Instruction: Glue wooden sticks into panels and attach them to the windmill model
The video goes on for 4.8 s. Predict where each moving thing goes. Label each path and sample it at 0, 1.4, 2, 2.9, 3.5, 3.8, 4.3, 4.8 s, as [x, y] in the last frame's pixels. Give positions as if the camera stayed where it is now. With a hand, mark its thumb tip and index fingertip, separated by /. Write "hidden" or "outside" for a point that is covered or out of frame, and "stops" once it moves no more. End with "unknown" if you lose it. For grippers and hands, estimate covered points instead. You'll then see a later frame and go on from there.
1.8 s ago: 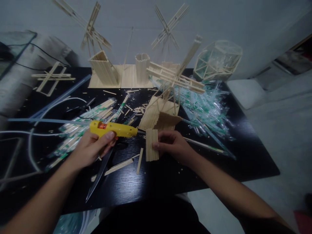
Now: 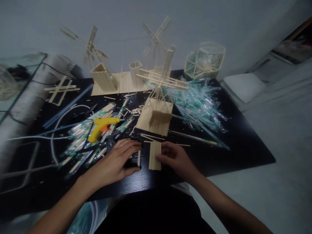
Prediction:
small wooden stick panel: [156, 156] [149, 141] [148, 140] [145, 143] [145, 144] stops
short wooden stick: [139, 157] [132, 141] [138, 143] [138, 144] stops
left hand: [138, 166]/[143, 150] [135, 155]/[133, 137] [135, 157]/[135, 137] [136, 159]/[134, 136] [138, 160]/[138, 137] stops
right hand: [155, 158]/[154, 150] [149, 139]/[141, 139] [148, 140]/[142, 139] [144, 145]/[145, 143] [144, 147]/[145, 144] [144, 147]/[146, 145] [144, 149]/[146, 147] [144, 148]/[147, 148]

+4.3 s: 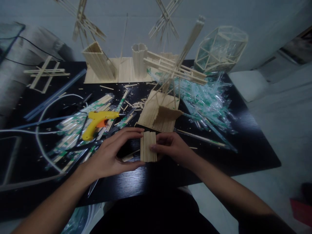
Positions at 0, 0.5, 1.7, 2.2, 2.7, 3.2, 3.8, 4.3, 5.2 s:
left hand: [141, 161]/[143, 137] [141, 162]/[144, 137] [144, 162]/[144, 134] [144, 163]/[144, 135] [144, 163]/[145, 135] [144, 162]/[145, 133] [141, 142]/[140, 144] [141, 144]/[140, 146] [136, 140]/[135, 135]
right hand: [149, 152]/[151, 148] [150, 152]/[151, 149] [147, 147]/[146, 141] [147, 148]/[146, 141] [147, 148]/[147, 141] [148, 148]/[147, 141] [142, 154]/[147, 149] stops

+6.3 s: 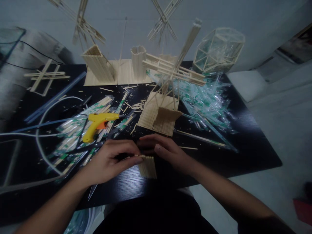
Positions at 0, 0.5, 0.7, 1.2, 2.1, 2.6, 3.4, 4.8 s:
small wooden stick panel: [147, 166] [146, 152] [147, 149] [138, 139] [135, 133] [147, 147] [141, 140] [153, 144]
left hand: [140, 158]/[139, 161] [139, 146]/[139, 151] [141, 145]/[139, 150] [129, 133]/[127, 138] [124, 127]/[124, 133] [140, 143]/[137, 149] [133, 137]/[130, 141] [106, 120]/[92, 131]
right hand: [152, 149]/[141, 140] [143, 170]/[140, 155] [141, 165]/[141, 153] [141, 163]/[143, 156] [146, 159]/[151, 145] [140, 161]/[142, 151] [141, 161]/[142, 150] [147, 148]/[152, 141]

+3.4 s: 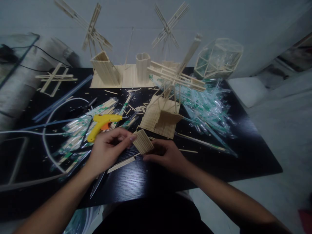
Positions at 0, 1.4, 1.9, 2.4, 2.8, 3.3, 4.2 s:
yellow hot glue gun: [102, 122] [101, 121] [92, 113] [101, 120] [108, 125] [112, 130] [112, 129]
small wooden stick panel: [143, 142] [154, 145] [150, 146] [153, 141] [157, 134] [160, 129] [158, 132]
left hand: [136, 138]/[133, 142] [110, 121]/[96, 131] [109, 116]/[101, 120] unknown
right hand: [143, 161]/[143, 151] [149, 149]/[154, 143] [151, 146]/[155, 140] [153, 143]/[157, 136] [160, 134]/[161, 131] [163, 128]/[162, 127] [161, 131]/[159, 130]

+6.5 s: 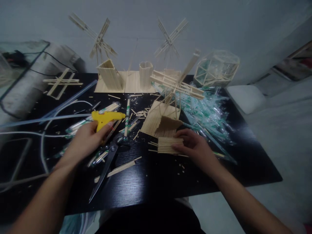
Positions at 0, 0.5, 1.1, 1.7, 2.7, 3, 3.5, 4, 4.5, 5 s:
small wooden stick panel: [171, 146] [192, 142] [183, 135] [181, 134] [181, 132] [180, 132] [179, 131] [178, 131] [178, 131] [177, 128]
left hand: [115, 123]/[104, 136] [112, 126]/[100, 137] [107, 123]/[101, 126] [110, 125]/[104, 127] [110, 124]/[105, 127] [110, 125]/[105, 127] [111, 125]/[105, 127] [111, 125]/[106, 127] [161, 141]/[158, 144] [177, 133]/[169, 135]
right hand: [173, 146]/[175, 138] [190, 149]/[193, 139] [181, 139]/[184, 132] [180, 138]/[181, 131] [177, 137]/[186, 125] [177, 137]/[185, 124] [177, 136]/[182, 125] [176, 138]/[181, 125] [175, 139]/[182, 121] [179, 136]/[175, 126]

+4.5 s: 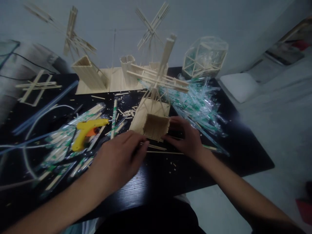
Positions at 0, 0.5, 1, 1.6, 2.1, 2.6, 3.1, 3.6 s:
small wooden stick panel: [166, 129] [166, 126] [156, 132] [142, 132] stops
wooden windmill model with partly built box: [153, 101] [152, 102] [150, 104] [144, 103] stops
left hand: [145, 143]/[144, 145] [165, 131]/[158, 133] [155, 138]/[150, 139] [142, 136]/[138, 139] stops
right hand: [164, 137]/[170, 118] [169, 134]/[164, 123] [164, 134]/[157, 132] [149, 132]/[149, 133] stops

